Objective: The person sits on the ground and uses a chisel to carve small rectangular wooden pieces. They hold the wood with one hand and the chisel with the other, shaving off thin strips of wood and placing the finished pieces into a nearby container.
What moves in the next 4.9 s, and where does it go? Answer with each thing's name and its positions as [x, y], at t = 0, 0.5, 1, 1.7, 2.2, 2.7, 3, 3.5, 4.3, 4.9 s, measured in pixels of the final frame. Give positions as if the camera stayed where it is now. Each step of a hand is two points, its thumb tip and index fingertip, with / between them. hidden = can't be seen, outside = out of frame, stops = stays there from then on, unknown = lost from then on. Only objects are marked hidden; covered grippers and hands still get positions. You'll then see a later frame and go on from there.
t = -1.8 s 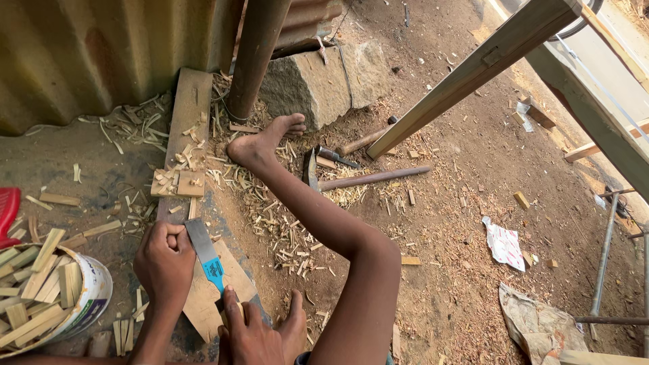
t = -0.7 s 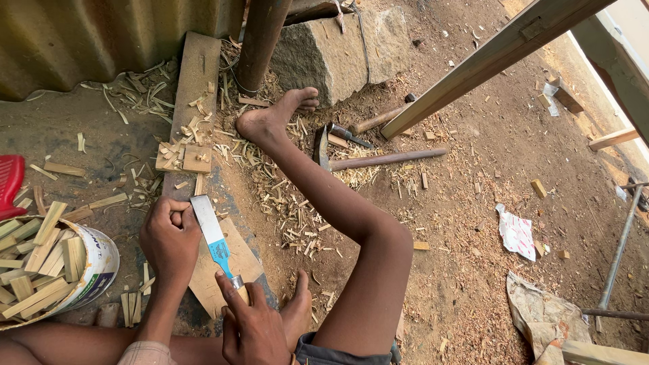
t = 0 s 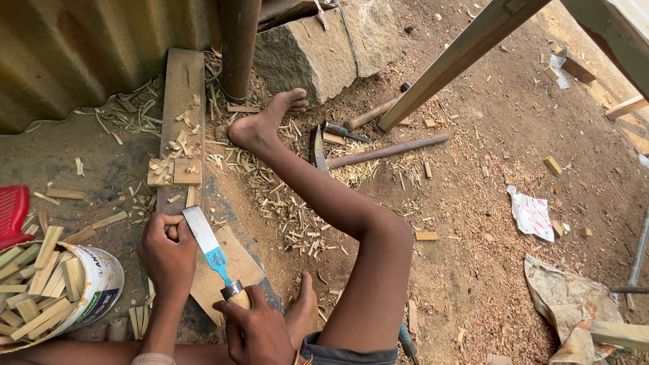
blue chisel with wooden handle: [219, 266] [215, 267] [225, 262] [224, 259] [224, 255] [226, 264] [228, 257] [239, 257] [226, 274] [234, 264]
left hand: [183, 224]/[180, 226] [178, 228]/[176, 221] [180, 219]/[171, 217] [180, 222]/[150, 210] [353, 279]/[360, 245] [274, 303]/[248, 290] [258, 302]/[248, 300] [268, 310]/[264, 298] [283, 301]/[279, 290] [279, 295]/[278, 286]
right hand: [305, 89]/[297, 112] [309, 92]/[286, 114] [301, 93]/[295, 112] [305, 91]/[292, 116] [312, 91]/[301, 113] [301, 90]/[303, 108] [270, 89]/[261, 112] [299, 86]/[302, 105] [294, 95]/[289, 110] [288, 79]/[286, 96]

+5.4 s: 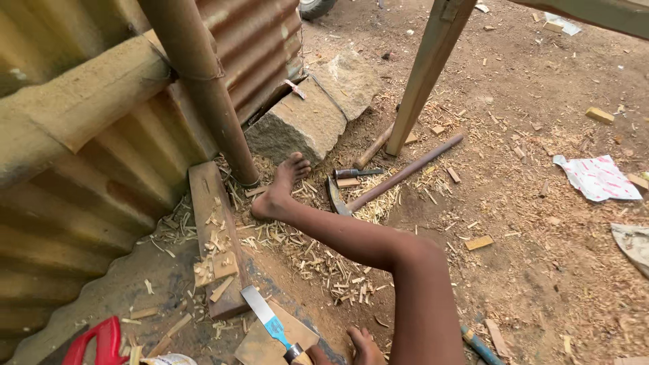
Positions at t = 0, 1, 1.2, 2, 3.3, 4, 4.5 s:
blue chisel with wooden handle: [278, 333] [258, 302] [249, 327] [243, 319] [231, 332] [231, 308] [274, 315]
small thin wooden stick: [221, 289] [221, 289] [221, 289] [197, 278] [206, 271] [203, 279] [217, 267]
left hand: [304, 338]/[304, 329] [187, 294]/[188, 285] [195, 299]/[190, 292] [206, 292]/[200, 292] [212, 284]/[198, 298] [213, 290]/[192, 299] [225, 275]/[192, 276]
right hand: [284, 157]/[289, 163] [272, 338]/[263, 329] [269, 364]/[258, 360] [261, 359]/[256, 325] outside/[244, 341] [247, 349]/[243, 312] outside/[294, 320]

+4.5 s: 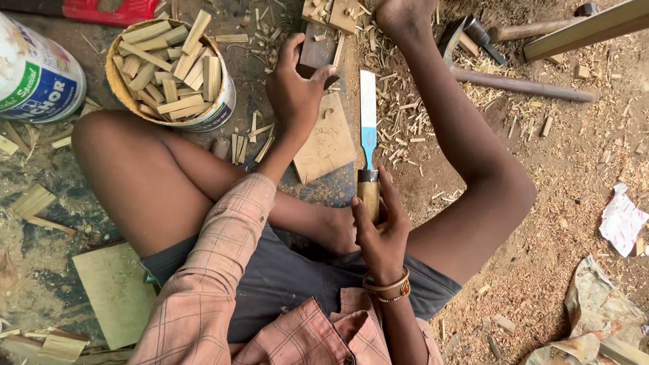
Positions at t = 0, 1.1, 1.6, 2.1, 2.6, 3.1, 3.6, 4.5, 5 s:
blue chisel with wooden handle: [368, 148] [355, 129] [355, 133] [354, 96] [366, 126] [358, 131] [351, 118] [369, 127] [370, 134]
small thin wooden stick: [339, 51] hidden [354, 47] [341, 37] [341, 51] [347, 51] [346, 44] [355, 50] [355, 52]
left hand: [332, 67]/[304, 37] [341, 65]/[315, 48] [339, 74]/[321, 35] [341, 66]/[320, 37] [339, 65]/[311, 38] [339, 69]/[315, 38] [338, 71]/[319, 37] [341, 76]/[341, 62] [345, 77]/[338, 62]
right hand: [355, 199]/[382, 166] [351, 179]/[366, 142] [347, 192]/[362, 157] [348, 148]/[367, 116] [358, 172]/[366, 156] [359, 179]/[375, 157] [350, 162]/[368, 139] [371, 177]/[390, 146] [371, 180]/[389, 157]

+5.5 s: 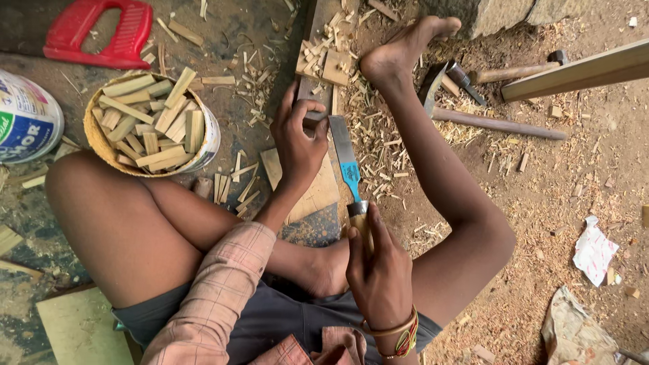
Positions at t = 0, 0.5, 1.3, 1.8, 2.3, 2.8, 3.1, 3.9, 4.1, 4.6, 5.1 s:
blue chisel with wooden handle: [352, 180] [349, 172] [341, 158] [388, 173] [354, 174] [349, 176] [351, 175] [344, 178] [339, 176] [340, 151] [365, 168]
left hand: [324, 123]/[319, 112] [326, 120]/[313, 102] [325, 123]/[312, 108] [328, 127]/[327, 109] [325, 119]/[317, 109] [323, 123]/[318, 119] [323, 122]/[320, 119] [325, 117]/[306, 105] [321, 120]/[303, 99] [324, 126]/[303, 103] [324, 121]/[319, 114]
right hand: [353, 232]/[373, 203] [353, 224]/[373, 192] [334, 202]/[357, 176] [379, 215]/[393, 193] [353, 220]/[368, 192] [350, 220]/[367, 193] [351, 220]/[370, 190] [344, 222]/[362, 193] [337, 219]/[357, 190] [336, 195]/[355, 169] [355, 218]/[378, 189]

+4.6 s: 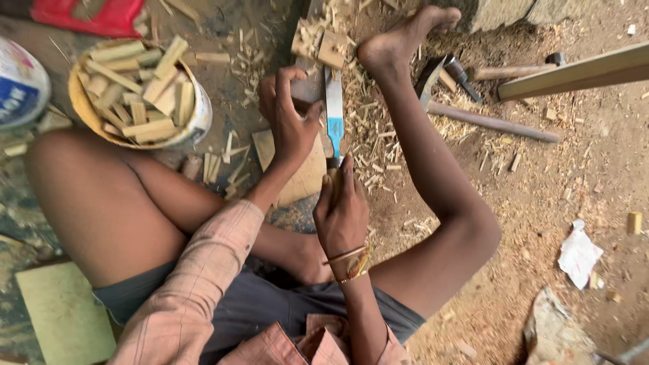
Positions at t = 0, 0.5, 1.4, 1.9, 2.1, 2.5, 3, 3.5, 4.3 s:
blue chisel with wooden handle: [336, 137] [360, 153] [337, 165] [331, 159] [328, 155] [333, 136] [358, 164] [340, 161] [339, 162]
left hand: [322, 111]/[301, 85] [321, 106]/[316, 97] [317, 106]/[311, 101] [314, 105]/[311, 96] [314, 105]/[308, 99] [315, 106]/[312, 91] [323, 108]/[319, 97] [323, 105]/[315, 102] [321, 107]/[313, 102]
right hand: [329, 181]/[351, 155] [346, 204]/[372, 176] [340, 210]/[356, 182] [329, 204]/[345, 177] [326, 196]/[345, 170] [333, 182]/[351, 157] [348, 210]/[369, 183] [337, 203]/[354, 175] [339, 203]/[354, 175]

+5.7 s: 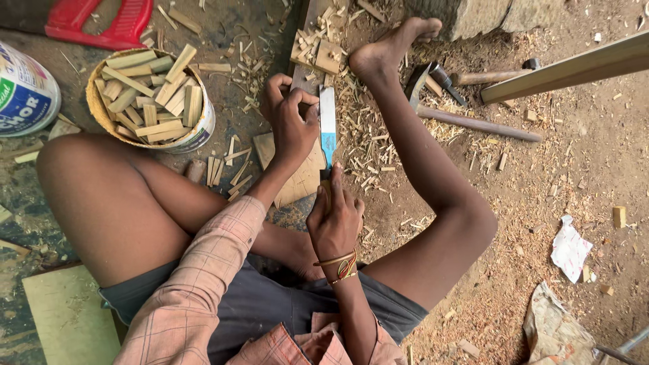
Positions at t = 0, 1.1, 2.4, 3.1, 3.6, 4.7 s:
blue chisel with wooden handle: [329, 150] [336, 155] [341, 141] [350, 161] [347, 160] [343, 151]
small thin wooden stick: [329, 80] [323, 81] [322, 83] [327, 89] [258, 114] hidden
left hand: [315, 109]/[311, 105] [318, 103]/[310, 97] [315, 101]/[308, 98] [315, 100]/[308, 94] [256, 130]/[251, 128] unknown
right hand: [324, 184]/[341, 157] [335, 196]/[348, 172] [336, 183]/[349, 161] [346, 199]/[358, 178] [348, 196]/[357, 175] [347, 188]/[349, 168]

